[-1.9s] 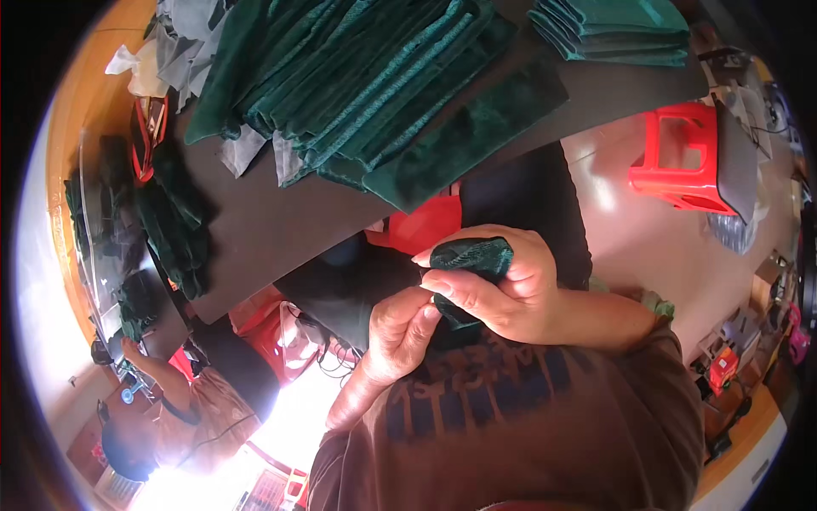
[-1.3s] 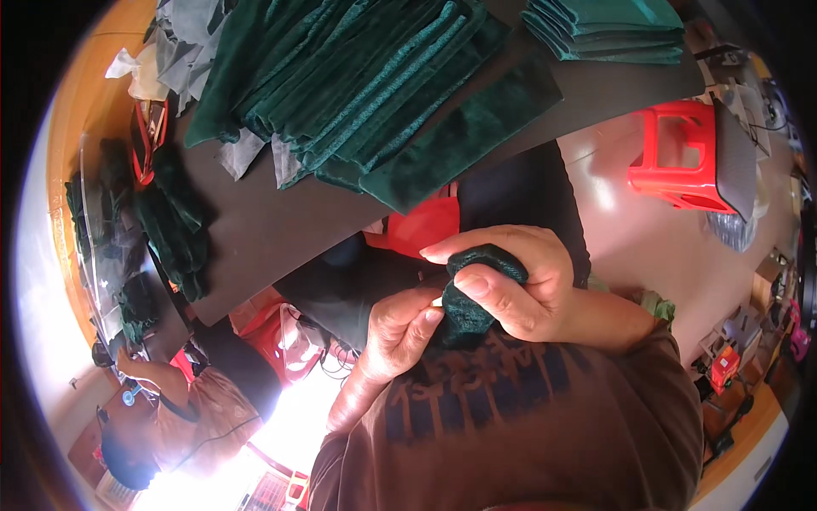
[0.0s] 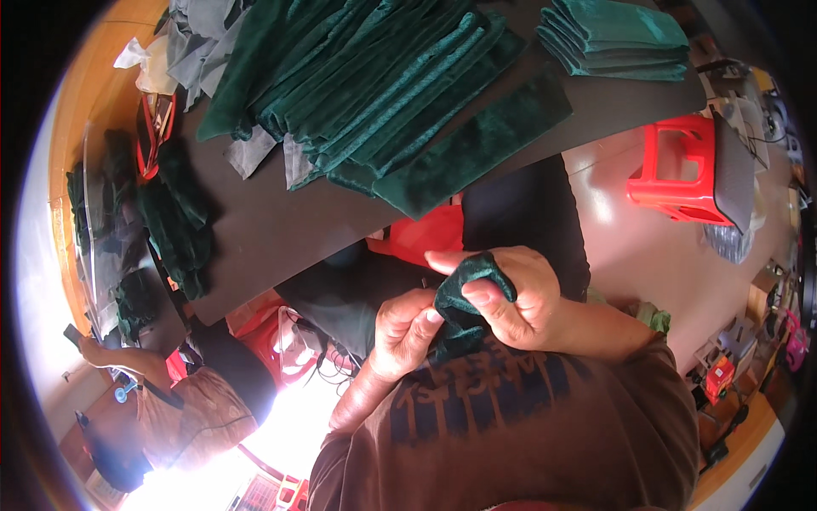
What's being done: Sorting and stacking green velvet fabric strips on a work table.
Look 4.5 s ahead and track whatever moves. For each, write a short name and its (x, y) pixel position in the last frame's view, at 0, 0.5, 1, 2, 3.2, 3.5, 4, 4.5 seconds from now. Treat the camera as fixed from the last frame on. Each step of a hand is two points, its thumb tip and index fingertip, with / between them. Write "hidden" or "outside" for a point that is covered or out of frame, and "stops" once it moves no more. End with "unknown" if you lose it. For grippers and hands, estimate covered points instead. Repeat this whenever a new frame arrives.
green velvet strip: (467, 294) (472, 290) (459, 302) (461, 302) (455, 307) (458, 296) (461, 305) (445, 293)
left hand: (438, 314)/(452, 303) (434, 316)/(451, 311) (432, 321)/(449, 312) (430, 317)/(441, 321) (431, 319)/(446, 315) (426, 316)/(443, 309) (434, 319)/(439, 319) (416, 310)/(428, 310)
right hand: (470, 296)/(448, 272) (493, 282)/(448, 247) (459, 308)/(434, 290) (478, 287)/(456, 243) (461, 296)/(443, 274) (451, 300)/(435, 273) (451, 305)/(438, 282) (451, 302)/(433, 258)

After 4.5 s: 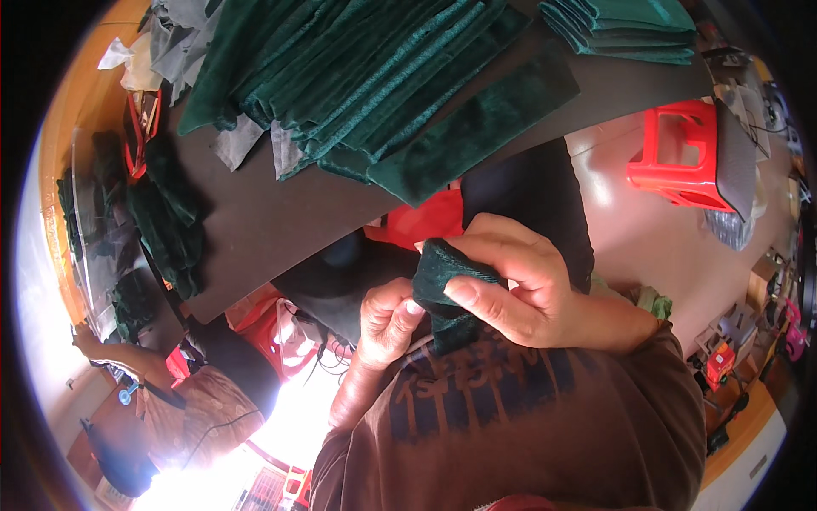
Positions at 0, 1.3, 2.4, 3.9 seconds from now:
green velvet strip: (447, 284) (455, 299) (548, 237) (629, 205)
thin wooden stick: hidden hidden (392, 272) (229, 210)
left hand: (416, 300)/(430, 300) (440, 321)/(449, 305) (378, 297)/(382, 299) (516, 258)/(517, 228)
right hand: (455, 294)/(434, 248) (439, 311)/(437, 290) (544, 261)/(530, 209) (718, 158)/(707, 122)

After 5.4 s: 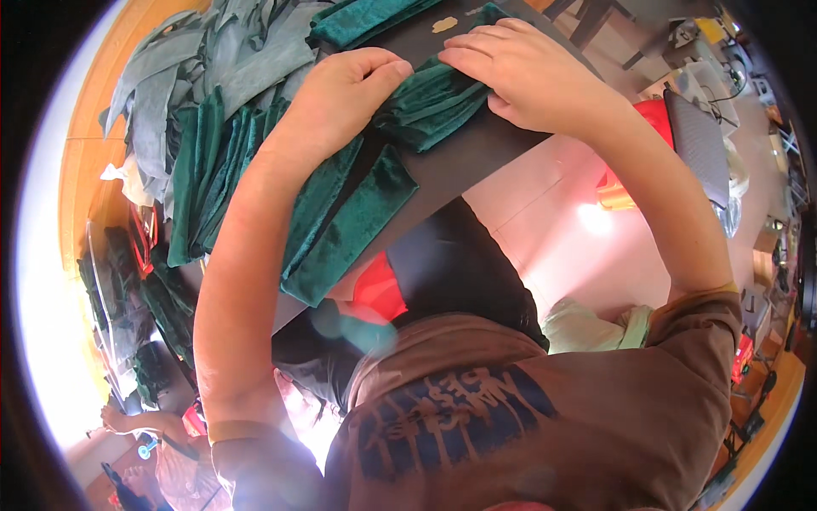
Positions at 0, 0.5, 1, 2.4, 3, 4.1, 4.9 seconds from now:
stack of green velvet strips: (444, 89) (448, 68) (489, 221) (383, 266) (387, 274) (389, 282) (392, 290)
left hand: (400, 70)/(400, 79) (297, 54)/(308, 43) (382, 364)/(360, 327) (350, 366)/(301, 351) (357, 357)/(314, 358) (370, 380)/(319, 336) (377, 377)/(354, 363)
right hand: (498, 86)/(447, 56) (498, 63)/(498, 30) (525, 253)/(509, 203) (450, 286)/(437, 247) (447, 296)/(434, 252) (445, 309)/(434, 269) (447, 308)/(424, 271)

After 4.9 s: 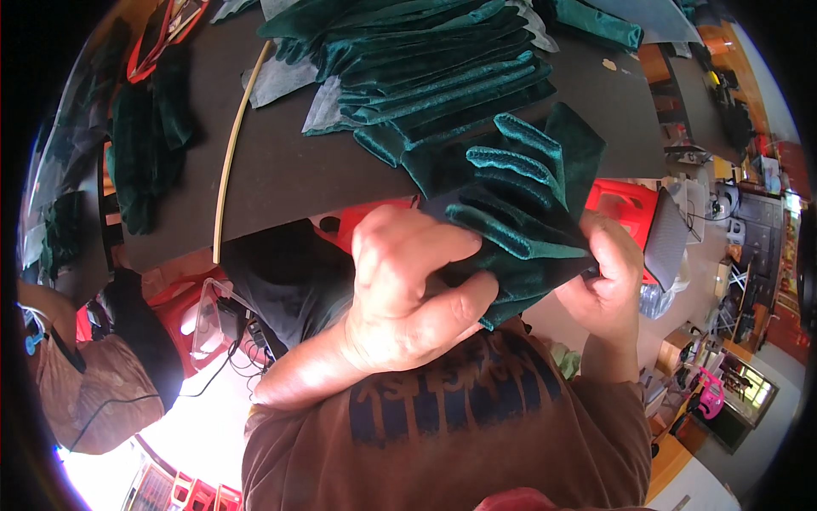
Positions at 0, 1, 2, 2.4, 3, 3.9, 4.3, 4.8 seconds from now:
stack of green velvet strips: (526, 224) (530, 229) (525, 231) (528, 229) (527, 233) (539, 246) stops
left hand: (474, 309)/(487, 282) (486, 318)/(486, 300) (486, 310)/(496, 255) (488, 317)/(482, 266) (485, 313)/(485, 273) (500, 331)/(495, 238) (493, 314)/(495, 271) (499, 329)/(482, 269)
right hand: (557, 261)/(566, 221) (559, 268)/(567, 223) (552, 268)/(568, 227) (551, 268)/(567, 225) (551, 264)/(571, 230) (555, 272)/(579, 233) (552, 265)/(572, 229) (552, 267)/(572, 235)

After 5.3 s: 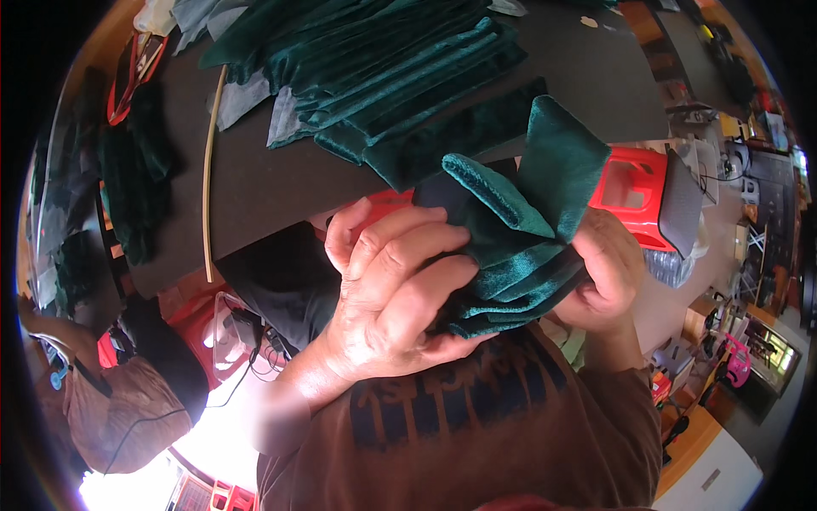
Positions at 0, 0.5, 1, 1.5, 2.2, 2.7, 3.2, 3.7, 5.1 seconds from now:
stack of green velvet strips: (517, 227) (516, 254) (537, 264) (637, 116) (597, 79) (610, 48) (599, 75) (614, 77) (598, 50)
left hand: (483, 320)/(469, 265) (486, 336)/(454, 211) (524, 320)/(497, 270) (657, 150)/(687, 68) (586, 72)/(599, 34) (575, 42)/(603, 20) (550, 76)/(589, 55) (598, 75)/(598, 61) outside
right hand: (541, 253)/(559, 217) (544, 266)/(550, 225) (552, 270)/(548, 234) (662, 122)/(660, 96) (629, 109)/(639, 54) (640, 88)/(650, 60) (635, 122)/(644, 88) (659, 87)/(660, 79) (621, 74)/(635, 46)

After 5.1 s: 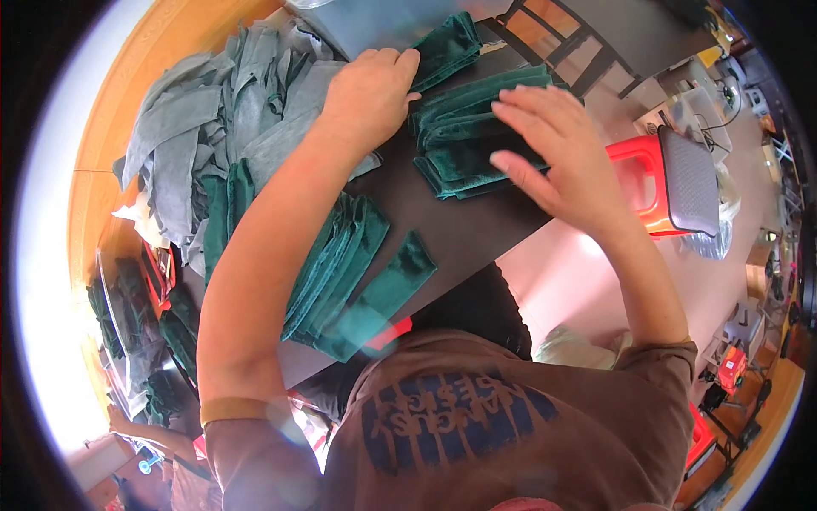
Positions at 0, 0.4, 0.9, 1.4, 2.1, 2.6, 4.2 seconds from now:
stack of green velvet strips: (479, 134) (485, 147) (491, 156) (495, 114) stops
stack of green velvet strips: (434, 56) (436, 53) (438, 51) (426, 50) (477, 207) (419, 369) (353, 431)
left hand: (411, 90)/(412, 54) (406, 88)/(406, 63) (397, 88)/(406, 70) (381, 67)/(391, 42) (391, 308)/(390, 255) (353, 428)/(316, 392) (309, 429)/(275, 398)
right hand: (503, 159)/(505, 111) (476, 112)/(489, 78) (500, 203)/(506, 138) (488, 170)/(502, 122) (428, 324)/(394, 220) (392, 433)/(363, 397) unknown

